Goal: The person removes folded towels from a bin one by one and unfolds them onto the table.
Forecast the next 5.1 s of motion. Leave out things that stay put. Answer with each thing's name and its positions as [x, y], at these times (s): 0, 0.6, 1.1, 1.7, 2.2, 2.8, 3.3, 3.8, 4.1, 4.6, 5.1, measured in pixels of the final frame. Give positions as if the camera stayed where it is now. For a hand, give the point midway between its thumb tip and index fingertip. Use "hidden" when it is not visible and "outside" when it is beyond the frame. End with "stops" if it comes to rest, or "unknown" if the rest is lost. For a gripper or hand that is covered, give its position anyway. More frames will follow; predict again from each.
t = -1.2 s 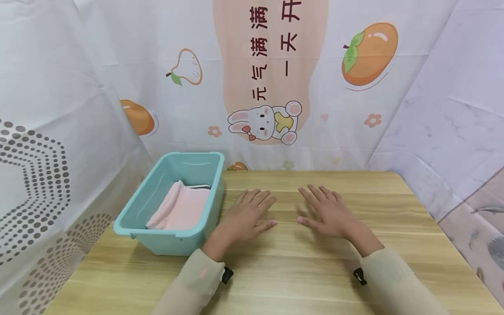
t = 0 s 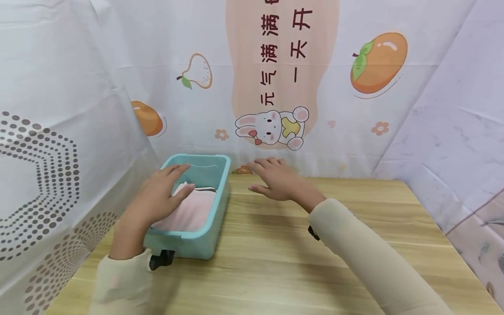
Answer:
pink towel: [191, 211] [191, 211] [191, 211] [191, 211] [191, 211] [191, 211] [191, 211] [191, 211] [191, 211] [191, 211] [182, 217]
left hand: [188, 177] [146, 181] [129, 193] [128, 199] stops
right hand: [245, 177] [223, 175] [205, 179] [190, 188] [177, 194] [173, 200] [170, 205] [168, 206] [169, 209] [170, 210] [172, 212]

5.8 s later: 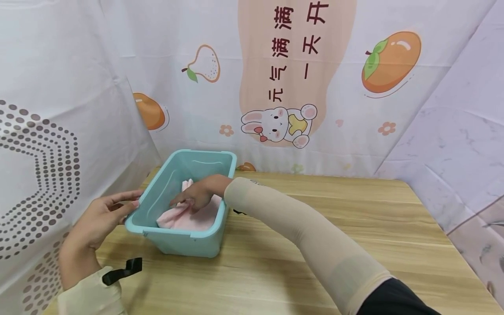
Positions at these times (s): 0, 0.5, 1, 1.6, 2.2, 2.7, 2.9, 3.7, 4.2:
right hand: [177, 212] [179, 210] [184, 207] [176, 206] [182, 210] [183, 202] [182, 201] [182, 196] [185, 189]

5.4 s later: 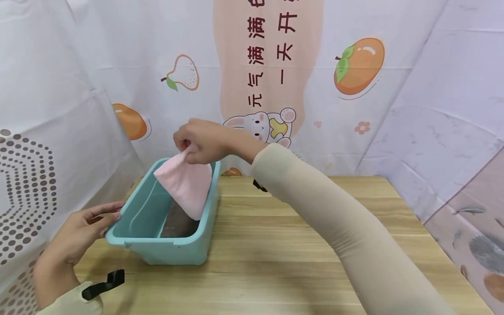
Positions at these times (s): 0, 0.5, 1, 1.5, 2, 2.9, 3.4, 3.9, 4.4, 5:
pink towel: [187, 182] [220, 163] [275, 175] [312, 199] [342, 230] [319, 242] stops
left hand: [118, 211] [119, 211] [118, 211] [118, 213] [119, 212] [119, 211] [114, 209] [147, 184] [208, 179] [267, 189]
right hand: [184, 153] [221, 130] [280, 145] [321, 176] [344, 203] [290, 230] stops

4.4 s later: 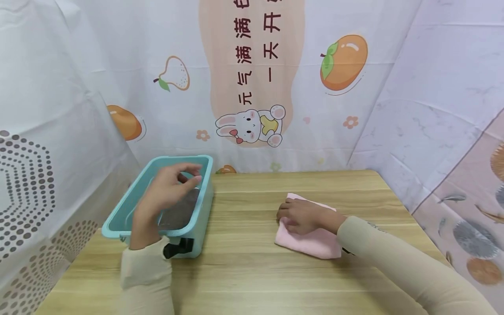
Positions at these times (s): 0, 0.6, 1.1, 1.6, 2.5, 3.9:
left hand: [198, 174] [255, 183] [272, 202] [276, 212] [287, 225] [281, 226]
right hand: [280, 224] [281, 223] [283, 221] [297, 212] [314, 215] [306, 217]

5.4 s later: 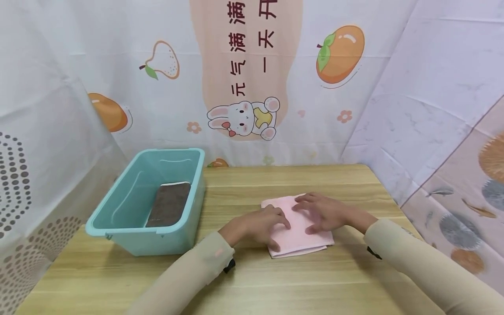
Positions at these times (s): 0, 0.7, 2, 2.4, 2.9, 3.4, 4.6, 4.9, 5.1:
pink towel: [297, 227] [298, 227] [339, 218] [348, 219] [351, 221] [352, 221] [354, 218] stops
left hand: [284, 242] [281, 241] [328, 232] [337, 234] [341, 237] [341, 237] [357, 245] [355, 238] [357, 235]
right hand: [299, 222] [302, 227] [345, 219] [355, 221] [358, 223] [363, 213] [385, 208] stops

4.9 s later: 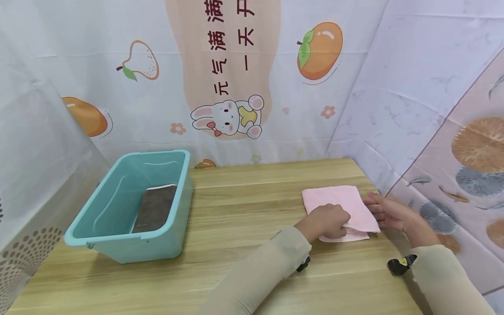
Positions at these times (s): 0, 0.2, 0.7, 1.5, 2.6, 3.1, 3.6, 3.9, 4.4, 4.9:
pink towel: [340, 211] [340, 211] [340, 211] [337, 213] [332, 215] stops
left hand: [341, 231] [343, 228] [348, 224] [335, 203] [310, 220] [347, 243] [352, 250] [353, 252] [351, 252] [344, 247]
right hand: [368, 200] [367, 200] [369, 200] [358, 212] [360, 216] stops

